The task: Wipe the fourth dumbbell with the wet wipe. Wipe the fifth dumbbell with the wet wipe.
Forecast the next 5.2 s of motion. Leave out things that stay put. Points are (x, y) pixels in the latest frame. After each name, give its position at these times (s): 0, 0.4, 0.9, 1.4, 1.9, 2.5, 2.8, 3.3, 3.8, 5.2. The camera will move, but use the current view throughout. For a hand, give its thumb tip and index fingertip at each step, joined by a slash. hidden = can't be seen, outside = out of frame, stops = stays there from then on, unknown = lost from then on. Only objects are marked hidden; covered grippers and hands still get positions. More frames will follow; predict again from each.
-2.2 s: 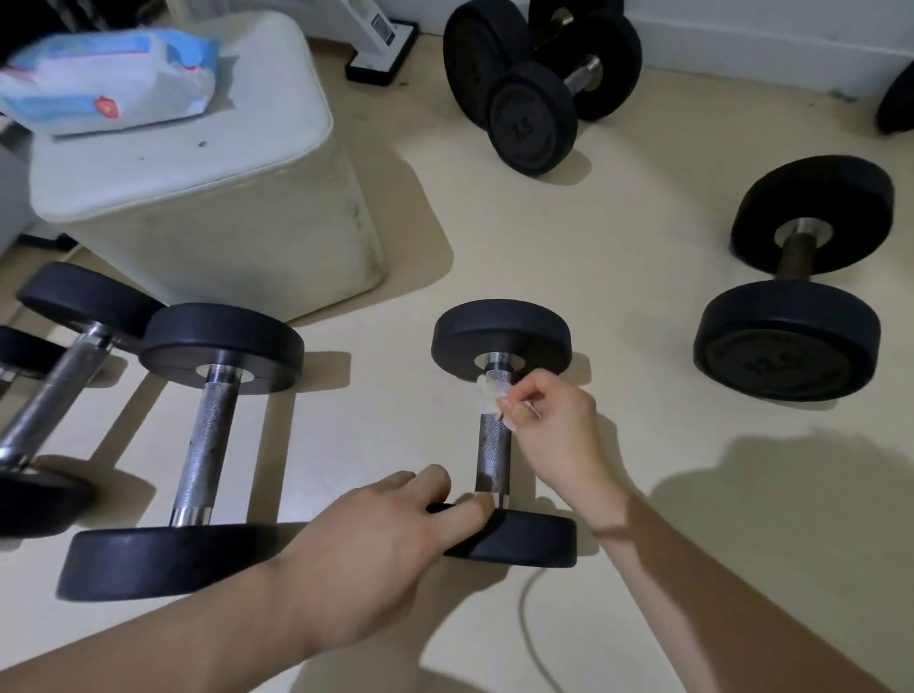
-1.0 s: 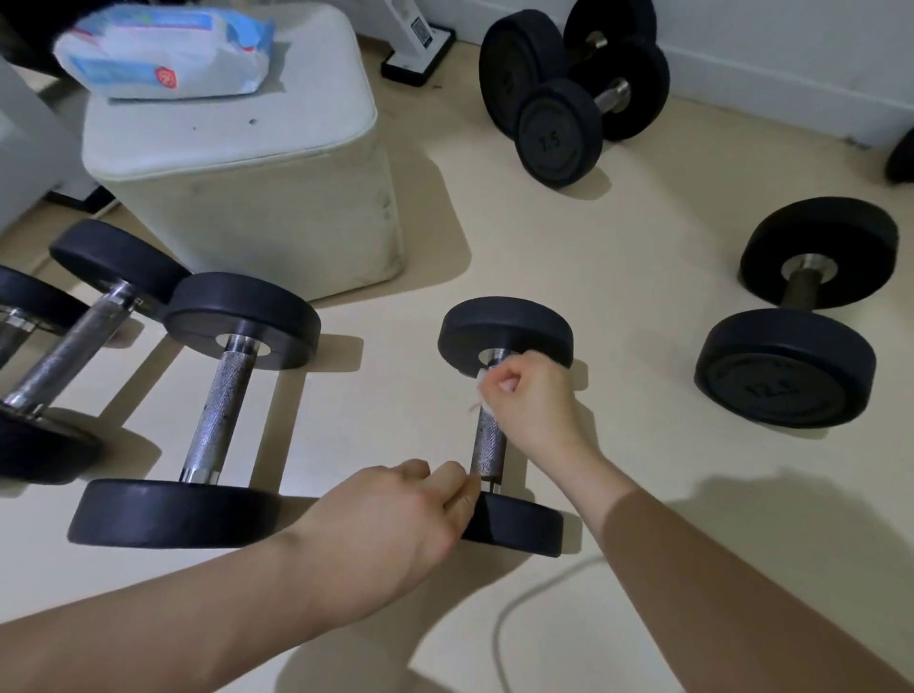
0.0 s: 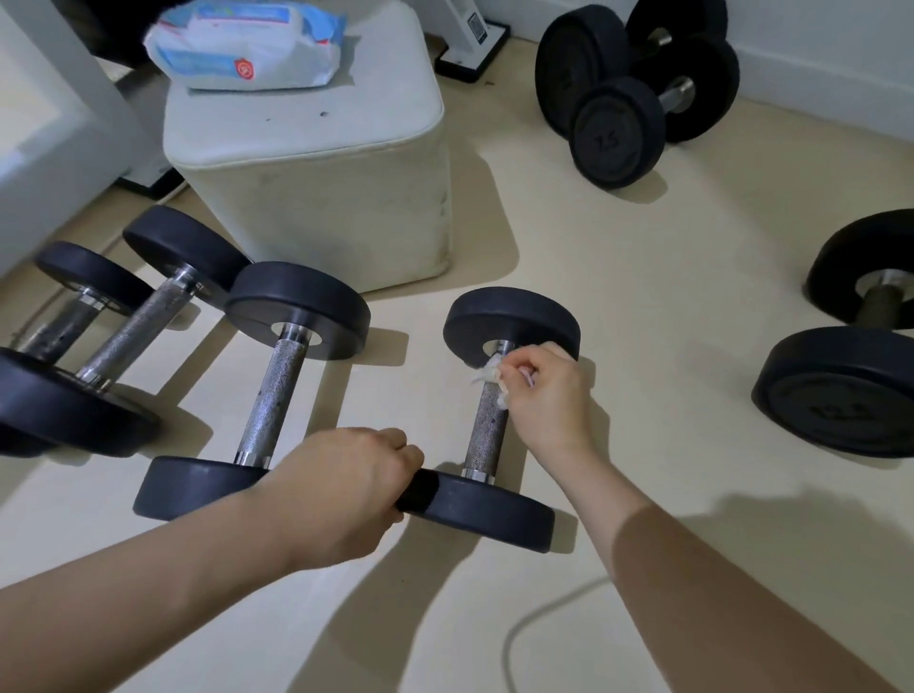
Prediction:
crumpled wet wipe: (491, 374) (479, 371) (424, 404) (439, 360) (432, 392) (432, 375) (419, 440) (532, 189) outside outside
black dumbbell with chrome handle: (488, 419) (475, 416) (433, 402) (434, 401) (436, 401) (437, 403) (443, 396) (436, 379) stops
left hand: (405, 506)/(404, 478) (424, 539)/(433, 490) (316, 487)/(333, 463) (331, 491)/(330, 461) (336, 479)/(334, 458) (338, 478)/(424, 440) (373, 495)/(442, 448) (489, 132)/(496, 197) outside outside
right hand: (504, 378)/(495, 385) (495, 372)/(487, 378) (432, 404)/(421, 395) (453, 372)/(446, 372) (437, 385)/(425, 382) (440, 380)/(427, 380) (439, 440)/(423, 443) (534, 178)/(515, 162) outside outside

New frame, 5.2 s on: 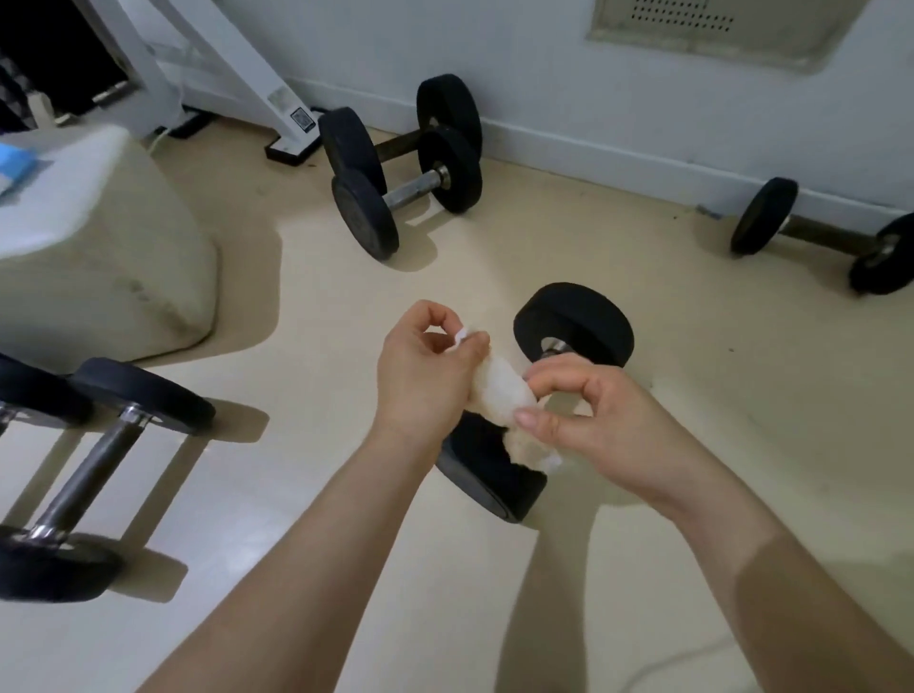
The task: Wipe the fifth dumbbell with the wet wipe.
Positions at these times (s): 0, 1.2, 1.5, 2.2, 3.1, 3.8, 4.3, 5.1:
crumpled wet wipe: (503, 397) (536, 385) (506, 423) (540, 373) (565, 378) (563, 425) (574, 397) (506, 388)
large black 12.5 dumbbell: (531, 393) (523, 396) (528, 388) (534, 400) (556, 417) (573, 432) (569, 426) (520, 377)
left hand: (485, 327)/(465, 334) (515, 490)/(510, 437) (512, 489)/(508, 432) (527, 530)/(529, 468) (551, 543)/(522, 452) (570, 570)/(569, 508) (567, 562)/(561, 497) (480, 475)/(528, 432)
right hand: (510, 411)/(514, 412) (544, 374)/(546, 365) (509, 428)/(506, 425) (541, 374)/(540, 370) (575, 392)/(565, 382) (572, 424)/(563, 423) (582, 404)/(575, 401) (513, 388)/(508, 382)

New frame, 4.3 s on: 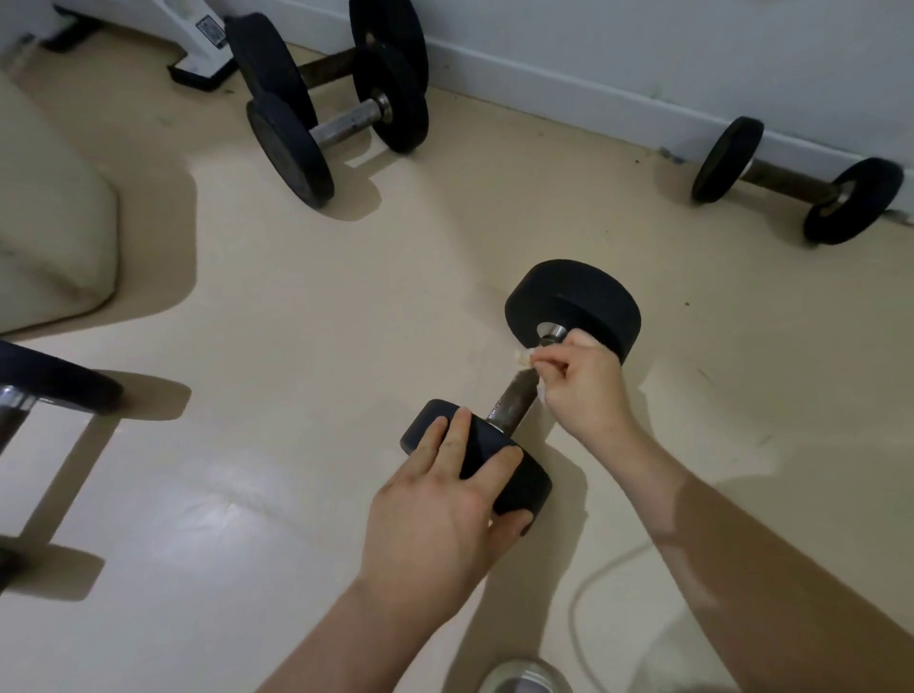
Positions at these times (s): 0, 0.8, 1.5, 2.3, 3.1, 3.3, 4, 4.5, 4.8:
crumpled wet wipe: (527, 360) (454, 352) (415, 352) (374, 289) (368, 267) (373, 269) (359, 274) (334, 267) (347, 252)
large black 12.5 dumbbell: (521, 390) (468, 337) (441, 320) (382, 288) (364, 279) (357, 279) (350, 275) (345, 266) (342, 264)
left hand: (514, 537)/(509, 469) (424, 449)/(475, 401) (385, 415)/(419, 346) (332, 352)/(303, 295) (311, 331)/(294, 291) (295, 322)/(279, 290) (282, 312)/(264, 282) (262, 293)/(247, 260) (250, 284)/(238, 253)
right hand: (535, 367)/(528, 363) (462, 352)/(457, 345) (424, 354)/(416, 351) (382, 299)/(382, 300) (371, 280)/(361, 275) (372, 263)/(363, 261) (365, 270)/(352, 270) (351, 277)/(336, 270) (365, 280)/(348, 262)

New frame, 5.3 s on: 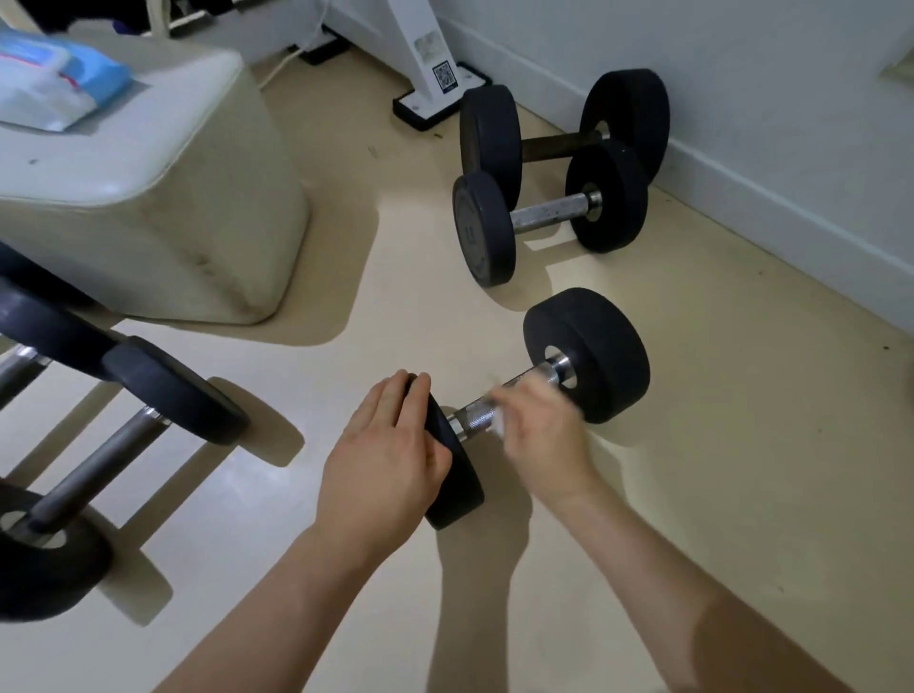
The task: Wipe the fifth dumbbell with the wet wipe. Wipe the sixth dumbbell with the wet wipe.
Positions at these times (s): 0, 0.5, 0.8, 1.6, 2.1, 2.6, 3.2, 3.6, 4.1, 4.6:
crumpled wet wipe: (497, 414) (499, 433) (470, 441) (574, 360) (586, 255) (699, 26) (550, 27) (560, 12) (596, 109) (527, 201)
large black 12.5 dumbbell: (507, 400) (520, 417) (527, 424) (542, 454) (638, 384) stops
small black 7.5 dumbbell: (548, 213) (548, 213) (548, 213) (548, 213) (548, 213) (548, 213) (548, 213) (548, 213) (548, 213) (551, 194)
left hand: (421, 435)/(414, 390) (458, 488)/(447, 428) (462, 507)/(456, 461) (482, 541)/(499, 497) (595, 216)/(565, 236) (678, 52)/outside outside/(545, 44) outside (611, 78)/(599, 96) (519, 243)/(492, 157)
right hand: (510, 395)/(492, 392) (499, 426)/(491, 415) (496, 446)/(480, 442) (574, 369)/(556, 354) (594, 208)/(556, 220) outside outside outside (601, 102)/(583, 83) (530, 218)/(522, 206)

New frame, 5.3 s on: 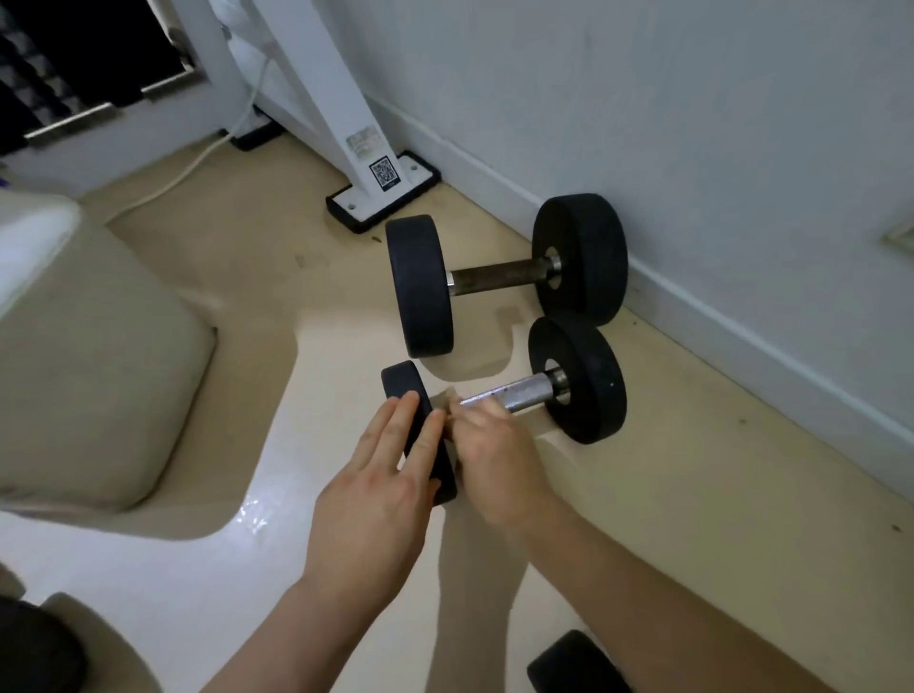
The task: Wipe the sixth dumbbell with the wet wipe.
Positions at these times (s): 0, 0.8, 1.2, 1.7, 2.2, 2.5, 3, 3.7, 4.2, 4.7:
crumpled wet wipe: (453, 404) (477, 432) (508, 439) (468, 444) (503, 469) (500, 479) (541, 481) hidden hidden hidden
small black 7.5 dumbbell: (503, 399) (516, 432) (515, 439) (518, 442) (528, 482) (532, 495) (541, 522) (551, 541) (546, 530) (561, 559)
left hand: (423, 497)/(426, 423) (439, 545)/(459, 449) (451, 543)/(460, 458) (457, 567)/(445, 467) (468, 544)/(449, 434) (487, 575)/(453, 448) (499, 583)/(441, 450) (509, 684)/(458, 498) (504, 635)/(462, 452) (522, 625)/(470, 468)
right hand: (467, 459)/(454, 433) (510, 491)/(494, 462) (522, 454)/(522, 438) (501, 491)/(496, 469) (524, 500)/(510, 492) (527, 522)/(514, 516) (554, 491)/(534, 483) (561, 491)/(549, 491) (570, 543)/(557, 541) (620, 574)/(603, 564)

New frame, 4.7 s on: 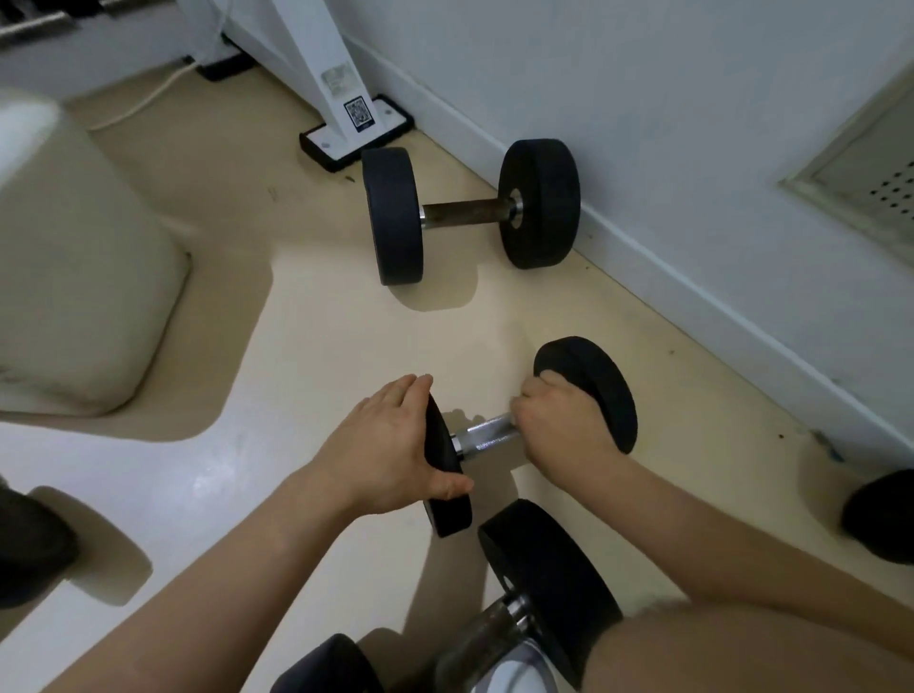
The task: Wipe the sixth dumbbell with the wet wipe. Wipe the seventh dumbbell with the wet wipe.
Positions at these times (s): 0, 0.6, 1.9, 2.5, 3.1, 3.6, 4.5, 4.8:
crumpled wet wipe: hidden hidden hidden (534, 542) (574, 530) (633, 513) (621, 292) (429, 268)
small black 7.5 dumbbell: (508, 426) (519, 452) (547, 529) (559, 550) (566, 574) (582, 567) stops
left hand: (475, 478)/(436, 365) (472, 517)/(448, 406) (529, 626)/(495, 479) (513, 638)/(479, 499) (512, 666)/(476, 531) (666, 490)/(621, 469) (642, 232)/(638, 254) (449, 244)/(451, 253)
right hand: (557, 457)/(544, 447) (555, 419)/(542, 423) (584, 498)/(572, 491) (562, 539)/(549, 537) (600, 549)/(596, 551) (626, 516)/(641, 511) (629, 284)/(642, 233) (421, 253)/(422, 237)

